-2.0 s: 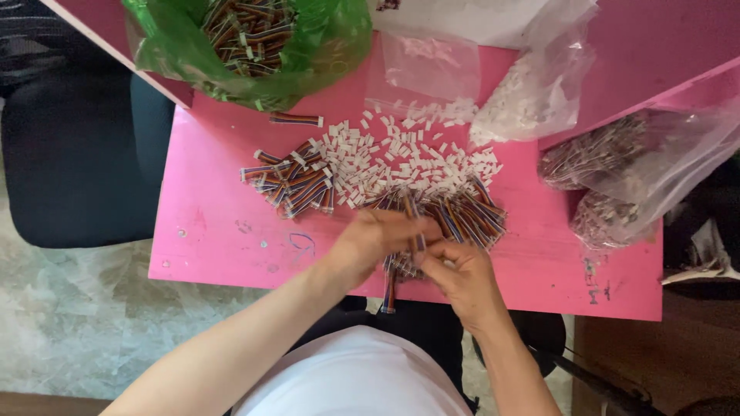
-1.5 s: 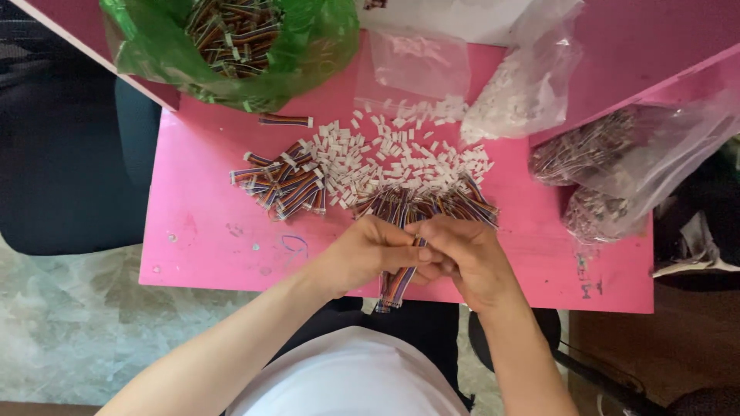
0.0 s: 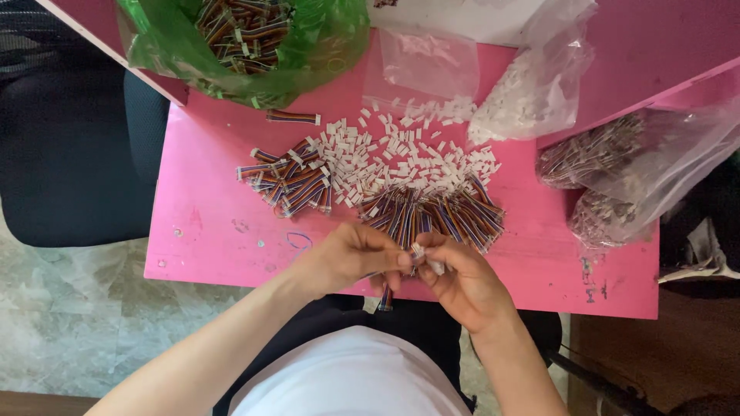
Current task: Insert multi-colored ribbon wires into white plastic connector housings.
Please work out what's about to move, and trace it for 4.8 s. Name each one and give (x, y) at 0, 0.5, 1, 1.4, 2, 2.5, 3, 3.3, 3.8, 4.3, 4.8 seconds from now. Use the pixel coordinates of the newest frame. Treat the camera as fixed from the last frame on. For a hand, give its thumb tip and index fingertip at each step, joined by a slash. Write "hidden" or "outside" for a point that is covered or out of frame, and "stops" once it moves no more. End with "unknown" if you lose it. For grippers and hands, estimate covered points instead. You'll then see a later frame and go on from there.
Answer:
multi-colored ribbon wire: (383, 269) (380, 272) (372, 276) (371, 275) (390, 252) (387, 248) (384, 244) (354, 226) (303, 195) stops
multi-colored ribbon wire: (387, 292) (387, 292) (387, 292) (387, 292) (387, 292) (387, 292) (387, 292) (387, 292) (387, 281) (410, 236) (407, 278)
white connector housing: (416, 251) (418, 267) (422, 263) (418, 261) (413, 259) (412, 255) (406, 247) (375, 222) (322, 179) stops
left hand: (403, 260)/(406, 272) (405, 277)/(405, 291) (405, 267)/(402, 284) (402, 269)/(399, 282) (406, 265)/(394, 274) (396, 259)/(391, 266) (395, 259)/(392, 256) (337, 197)/(335, 188) (380, 255)/(380, 260) (404, 252)/(415, 247) (418, 251)/(422, 264)
right hand: (432, 251)/(424, 242) (429, 263)/(415, 256) (437, 259)/(423, 251) (433, 259)/(418, 249) (418, 262)/(413, 253) (413, 261)/(410, 249) (405, 253)/(402, 242) (414, 251)/(412, 272) (414, 264)/(416, 278) (411, 260)/(403, 258) (433, 233)/(416, 231)

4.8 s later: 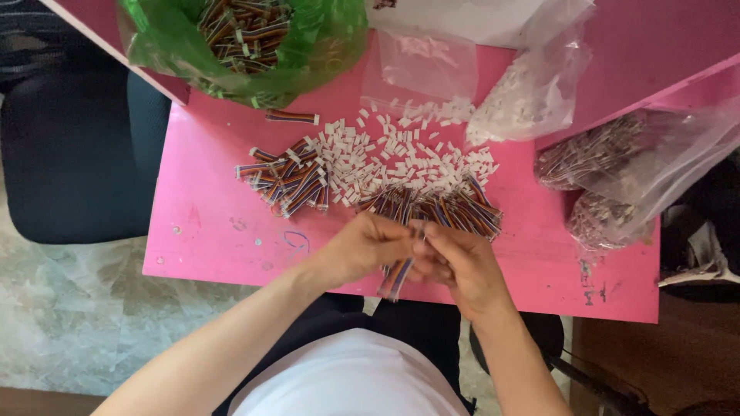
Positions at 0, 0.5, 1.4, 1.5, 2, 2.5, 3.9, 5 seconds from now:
multi-colored ribbon wire: (400, 270) (398, 265) (379, 270) (378, 274) (370, 275) (372, 270) (386, 252) (381, 231)
white connector housing: hidden hidden (408, 248) (413, 255) (413, 260) (414, 262) (408, 257) (411, 245)
left hand: (417, 250)/(421, 263) (413, 242)/(423, 246) (397, 256)/(409, 261) (397, 262)/(406, 269) (394, 269)/(400, 277) (397, 264)/(398, 274) (401, 264)/(392, 277) (394, 243)/(396, 239)
right hand: (433, 232)/(416, 230) (430, 222)/(416, 227) (424, 255)/(409, 251) (432, 258)/(417, 243) (431, 262)/(423, 255) (429, 261)/(416, 252) (413, 264)/(411, 258) (416, 252)/(412, 245)

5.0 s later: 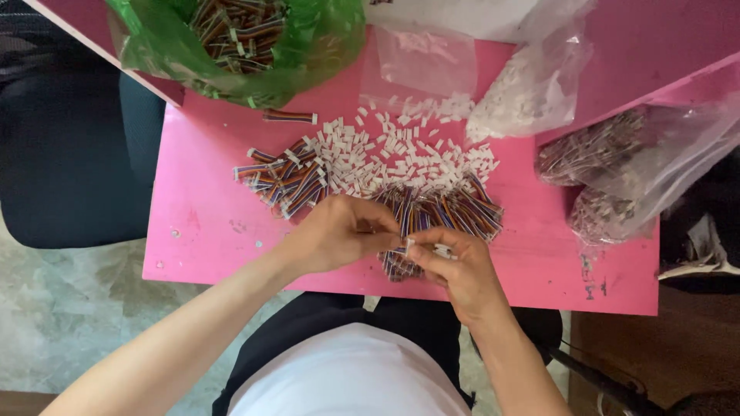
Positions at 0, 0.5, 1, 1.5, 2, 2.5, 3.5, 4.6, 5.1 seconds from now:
multi-colored ribbon wire: (379, 232) (377, 238) (376, 247) (352, 204) (294, 179) stops
multi-colored ribbon wire: hidden hidden hidden hidden (475, 225) (428, 208) (396, 245) (369, 262) (362, 270)
white connector housing: (409, 245) (408, 248) (402, 250) (375, 211) (300, 155) stops
left hand: (393, 243)/(394, 239) (388, 247)/(397, 241) (383, 258)/(378, 265) (350, 233)/(360, 231) (370, 209)/(371, 181) (426, 225)/(434, 227) (414, 224)/(422, 233) (393, 252)/(400, 262) (393, 263)/(399, 274)
right hand: (414, 252)/(411, 245) (417, 254)/(412, 245) (402, 258)/(400, 251) (421, 238)/(414, 244) (475, 245)/(484, 248) (452, 239)/(453, 262) (432, 209)/(421, 210) (416, 250)/(403, 241) (417, 263)/(401, 250)

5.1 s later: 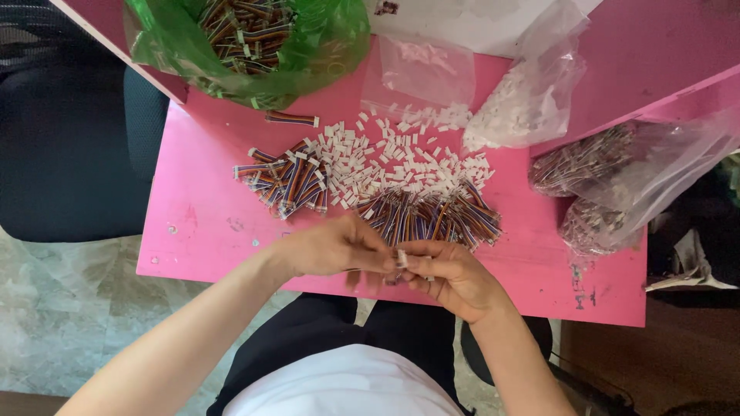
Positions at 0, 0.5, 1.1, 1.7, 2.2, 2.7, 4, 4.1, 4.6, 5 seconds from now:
multi-colored ribbon wire: (361, 269) (353, 263) (364, 262) (376, 260) (381, 243) (374, 244) (273, 196) (265, 192) stops
multi-colored ribbon wire: hidden hidden hidden hidden hidden hidden (448, 232) (442, 238) (422, 223) (403, 251)
white connector housing: (401, 259) (404, 258) (402, 256) (404, 262) (404, 247) (401, 247) (291, 182) (282, 177) stops
left hand: (393, 262)/(398, 273) (386, 261)/(385, 273) (389, 265)/(386, 273) (393, 270)/(390, 278) (390, 250)/(386, 264) (389, 259)/(381, 268) (321, 192)/(319, 161) (341, 200)/(338, 174) (419, 242)/(429, 242) (414, 229)/(427, 235)
right hand: (415, 264)/(399, 251) (418, 260)/(404, 248) (417, 258)/(403, 248) (415, 266)/(405, 256) (408, 257)/(405, 248) (405, 258)/(401, 245) (445, 251)/(457, 260) (440, 260)/(453, 267) (419, 262)/(413, 262) (428, 256)/(412, 252)

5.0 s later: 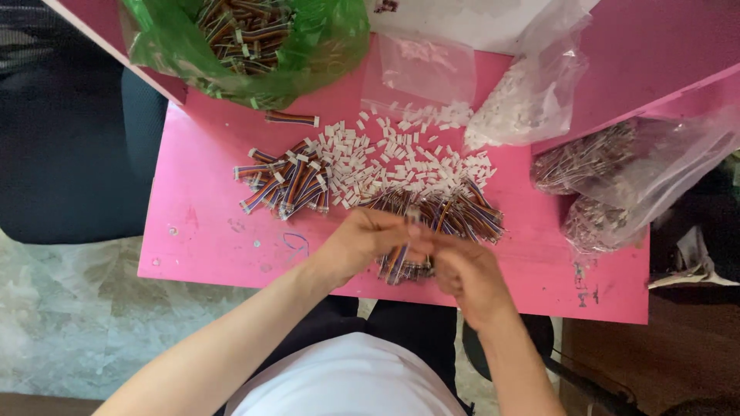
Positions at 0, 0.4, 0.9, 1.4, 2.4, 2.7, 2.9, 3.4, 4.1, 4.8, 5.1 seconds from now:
multi-colored ribbon wire: (404, 248) (387, 252) (387, 260) (373, 268) (389, 246) (390, 251) (381, 242) (388, 241) (287, 199) stops
white connector housing: hidden (417, 224) (422, 254) (422, 260) (417, 249) (407, 250) (406, 246) (405, 242) (311, 191) stops
left hand: (414, 227)/(428, 232) (407, 235)/(416, 245) (409, 262)/(416, 271) (404, 264)/(406, 273) (399, 258)/(393, 268) (388, 264)/(387, 266) (391, 253)/(390, 260) (389, 249)/(384, 248) (385, 226)/(386, 217) (418, 257)/(418, 254) (432, 240)/(433, 245)
right hand: (428, 253)/(413, 250) (443, 231)/(420, 218) (432, 258)/(418, 245) (439, 260)/(425, 251) (419, 257)/(415, 246) (408, 256)/(405, 245) (410, 251)/(405, 243) (406, 255)/(401, 244) (499, 238)/(493, 249) (461, 243)/(470, 251) (442, 246)/(443, 257)

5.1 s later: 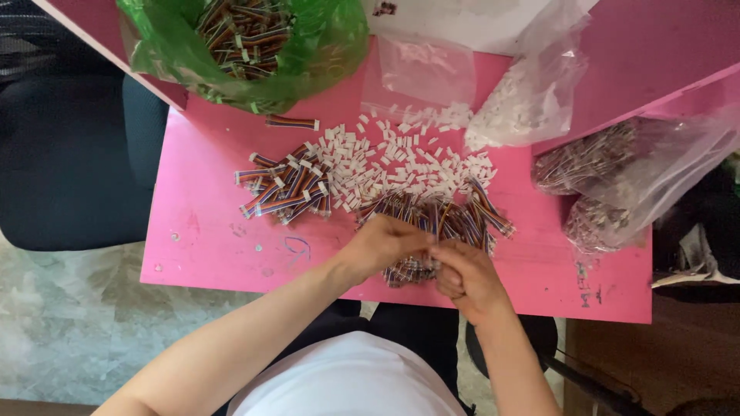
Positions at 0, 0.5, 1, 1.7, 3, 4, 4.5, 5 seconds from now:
multi-colored ribbon wire: (434, 225) (408, 234) (406, 264) (390, 264) (369, 269) (388, 248) (385, 240) (314, 172)
white connector housing: hidden hidden hidden (420, 260) (420, 263) (412, 251) (407, 244) hidden
left hand: (430, 240)/(431, 245) (409, 214)/(422, 215) (426, 240)/(437, 250) (409, 267)/(413, 276) (404, 269)/(402, 281) (398, 257)/(392, 268) (390, 252)/(388, 254) (328, 189)/(328, 165)
right hand: (440, 246)/(441, 257) (416, 267)/(408, 264) (444, 223)/(430, 225) (426, 249)/(418, 237) (435, 265)/(421, 252) (417, 260)/(414, 250) (410, 257)/(406, 244) (493, 248)/(494, 263)

